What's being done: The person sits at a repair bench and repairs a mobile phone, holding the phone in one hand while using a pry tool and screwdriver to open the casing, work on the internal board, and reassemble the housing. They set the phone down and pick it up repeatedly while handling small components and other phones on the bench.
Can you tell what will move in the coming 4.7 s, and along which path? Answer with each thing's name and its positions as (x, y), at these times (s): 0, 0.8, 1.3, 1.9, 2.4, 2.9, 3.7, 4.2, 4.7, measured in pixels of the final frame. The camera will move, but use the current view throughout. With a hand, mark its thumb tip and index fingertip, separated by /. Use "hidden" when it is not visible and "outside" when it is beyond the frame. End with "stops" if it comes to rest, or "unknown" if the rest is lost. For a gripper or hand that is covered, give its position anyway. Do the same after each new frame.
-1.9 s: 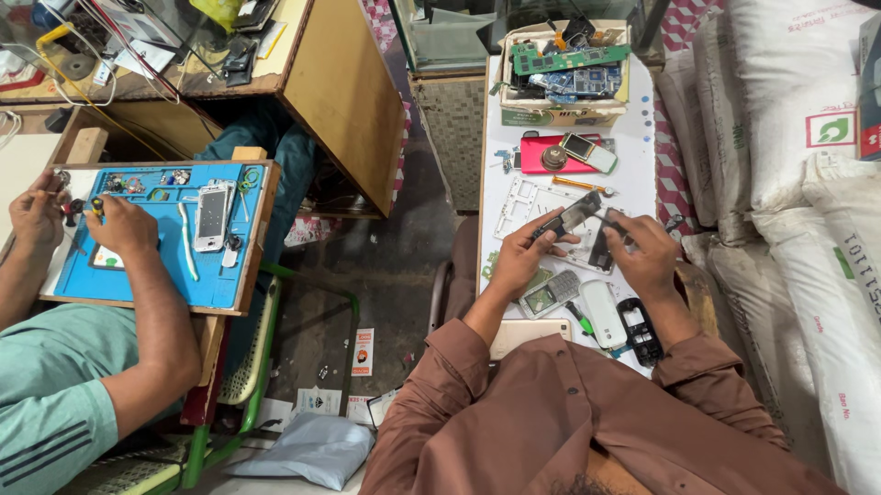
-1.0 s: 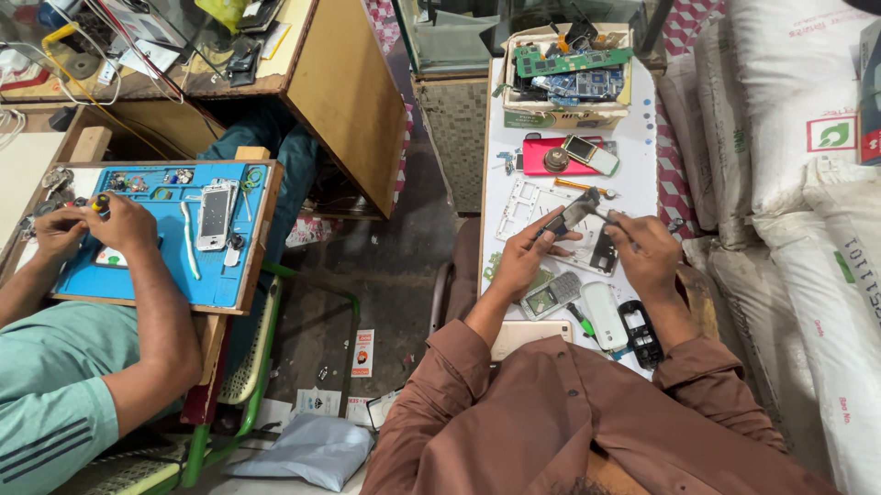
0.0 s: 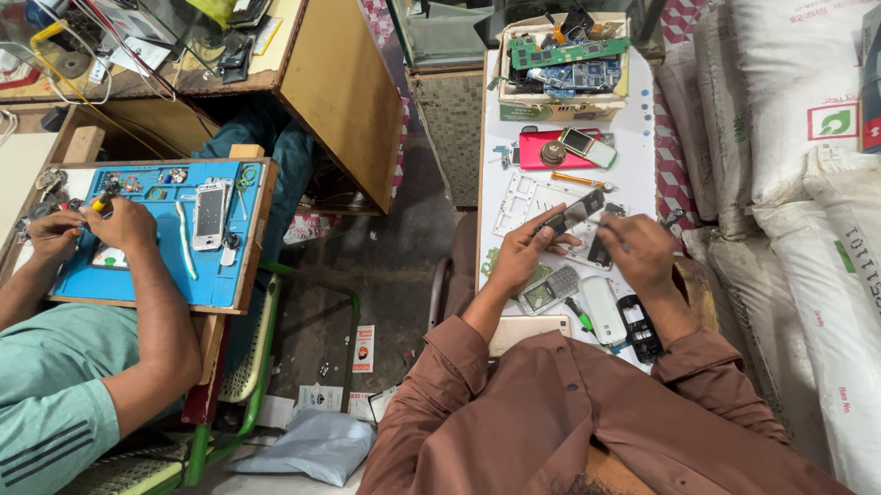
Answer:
dark phone circuit board: (573, 214) (572, 236) (550, 231) (630, 216) (636, 217) (678, 209) (710, 198) (714, 197) (724, 201)
small black-handled cleaning brush: (606, 228) (610, 247) (569, 246) (659, 232) (678, 218) (717, 223) (778, 203) (765, 211) (778, 222)
left hand: (555, 229)/(567, 208) (549, 254)/(563, 234) (520, 242)/(536, 222) (601, 229)/(611, 206) (619, 239)/(624, 210) (658, 239)/(664, 203) (689, 230)/(693, 194) (685, 224)/(690, 190) (699, 226)/(703, 192)
right hand: (599, 233)/(606, 215) (600, 256)/(607, 239) (563, 249)/(570, 234) (649, 239)/(657, 221) (669, 230)/(676, 211) (716, 228)/(726, 206) (763, 211)/(773, 187) (753, 217)/(761, 193) (760, 222)/(770, 203)

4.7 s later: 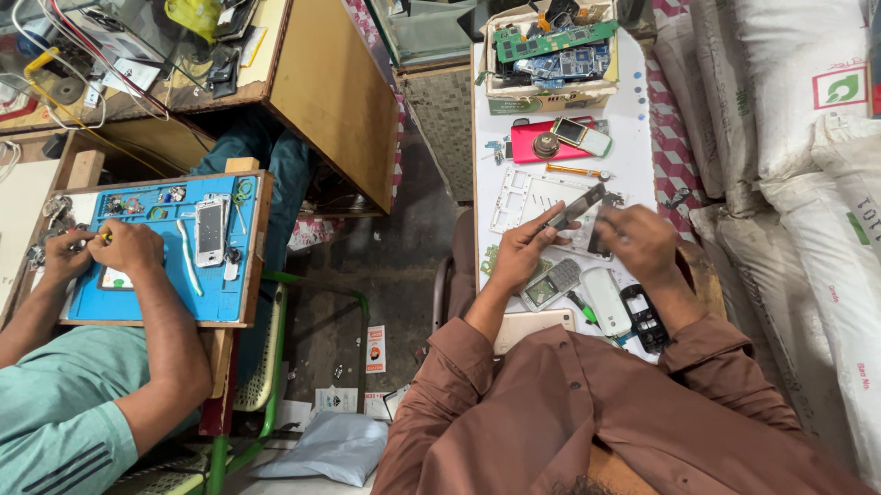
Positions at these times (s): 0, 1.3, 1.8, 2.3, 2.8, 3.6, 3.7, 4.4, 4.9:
dark phone circuit board: (574, 210) (631, 173) (621, 192) (583, 219) (571, 225) (508, 268) (508, 268) (518, 256) (539, 240)
small black-handled cleaning brush: (606, 224) (681, 180) (646, 205) (610, 229) (607, 233) (528, 277) (528, 277) (548, 264) (567, 254)
left hand: (557, 230)/(562, 204) (610, 200)/(616, 170) (591, 219)/(597, 192) (567, 238)/(572, 213) (548, 254)/(554, 228) (494, 285)/(500, 265) (494, 283)/(500, 263) (502, 268)/(513, 250) (518, 254)/(529, 233)
right hand: (593, 225)/(601, 211) (665, 181)/(672, 166) (631, 213)/(641, 198) (604, 233)/(610, 217) (592, 238)/(597, 225) (521, 280)/(525, 269) (521, 277)/(525, 266) (540, 266)/(545, 254) (558, 253)/(564, 240)

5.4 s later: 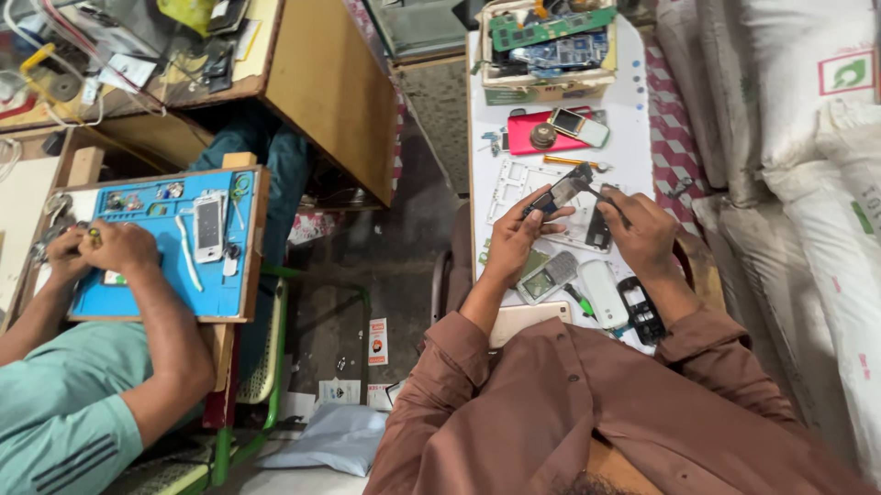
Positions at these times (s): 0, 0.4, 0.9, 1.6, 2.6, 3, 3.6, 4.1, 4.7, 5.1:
dark phone circuit board: (560, 193) (593, 165) (615, 146) (616, 148) (629, 135) (634, 132) (640, 128) (646, 121) (657, 114) (674, 99)
small black-handled cleaning brush: (608, 202) (634, 181) (667, 170) (659, 171) (682, 146) (671, 162) (681, 154) (699, 140) (709, 135) (712, 128)
left hand: (540, 210)/(550, 187) (571, 181)/(583, 161) (589, 166)/(601, 143) (588, 167)/(602, 142) (596, 159)/(611, 133) (601, 156)/(616, 130) (605, 150)/(620, 126) (609, 145)/(625, 120) (619, 138)/(637, 112) (639, 127)/(653, 98)
right hand: (601, 202)/(609, 187) (632, 187)/(632, 161) (655, 171)/(653, 146) (656, 173)/(654, 147) (673, 156)/(677, 128) (669, 164)/(668, 140) (678, 156)/(678, 131) (686, 146)/(688, 118) (699, 140)/(703, 110) (713, 133)/(719, 101)

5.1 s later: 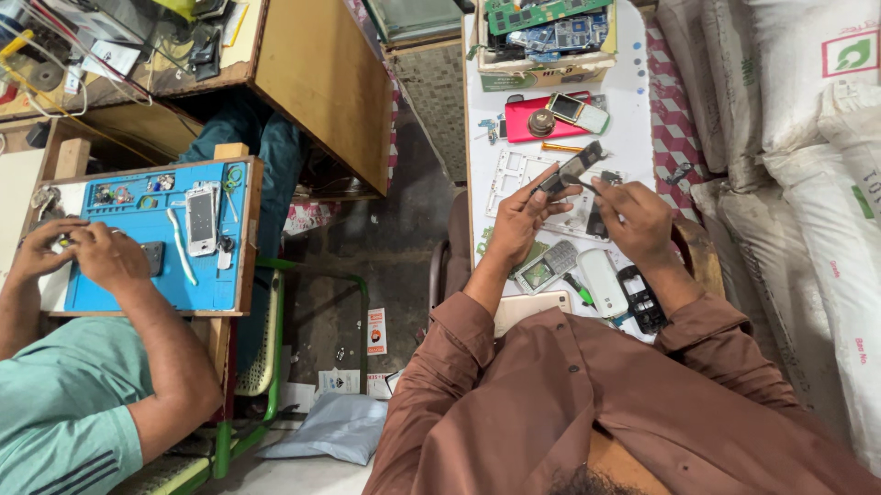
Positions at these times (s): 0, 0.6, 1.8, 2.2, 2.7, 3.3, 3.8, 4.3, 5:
dark phone circuit board: (570, 170) (591, 153) (612, 139) (619, 134) (617, 132) (615, 131) (615, 136) (609, 136) (609, 132)
small black-handled cleaning brush: (597, 193) (624, 180) (659, 163) (685, 144) (679, 154) (676, 154) (652, 165) (675, 147) (647, 159)
left hand: (543, 192)/(559, 166) (565, 178)/(576, 149) (587, 165)/(596, 134) (592, 162)/(601, 131) (589, 160)/(600, 131) (587, 162)/(597, 131) (587, 162)/(597, 131) (583, 165)/(592, 132) (580, 160)/(590, 130)
right hand: (599, 195)/(599, 174) (629, 180)/(626, 168) (651, 164)/(653, 138) (668, 153)/(673, 127) (666, 154)/(674, 128) (664, 153)/(670, 127) (652, 166)/(655, 141) (659, 157)/(666, 129) (650, 163)/(653, 137)

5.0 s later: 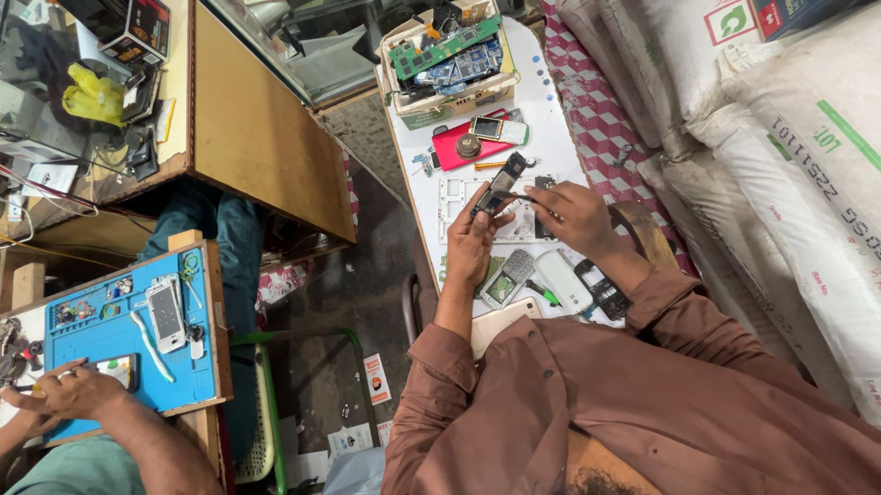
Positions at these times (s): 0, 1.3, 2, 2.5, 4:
small black-handled cleaning brush: (533, 201) (530, 215) (541, 207) (519, 220) (537, 213)
left hand: (483, 212)/(489, 183) (481, 221)/(486, 194) (479, 224)/(485, 196) stops
right hand: (536, 203)/(531, 185) (528, 216)/(523, 200) (530, 210)/(528, 190) (523, 224)/(518, 206) (527, 221)/(523, 203)

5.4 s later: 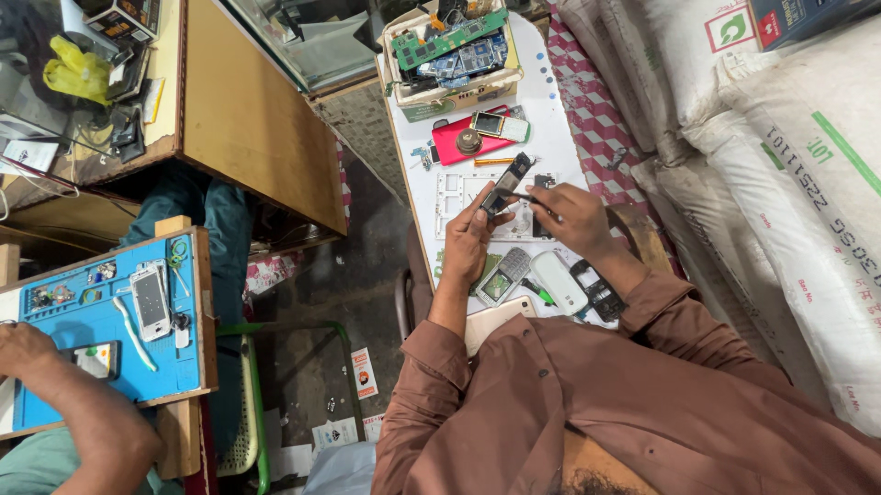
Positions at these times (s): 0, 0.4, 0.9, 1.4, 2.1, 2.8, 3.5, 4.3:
small black-handled cleaning brush: (534, 201) (548, 189) (538, 199) (546, 194) (538, 203) (533, 208) (528, 210) (521, 209)
left hand: (482, 210)/(494, 184) (483, 210)/(494, 183) (483, 209)/(495, 184) (479, 210)/(493, 185) (468, 210)/(486, 184) (465, 214)/(486, 189) (474, 209)/(488, 184) (482, 214)/(496, 183)

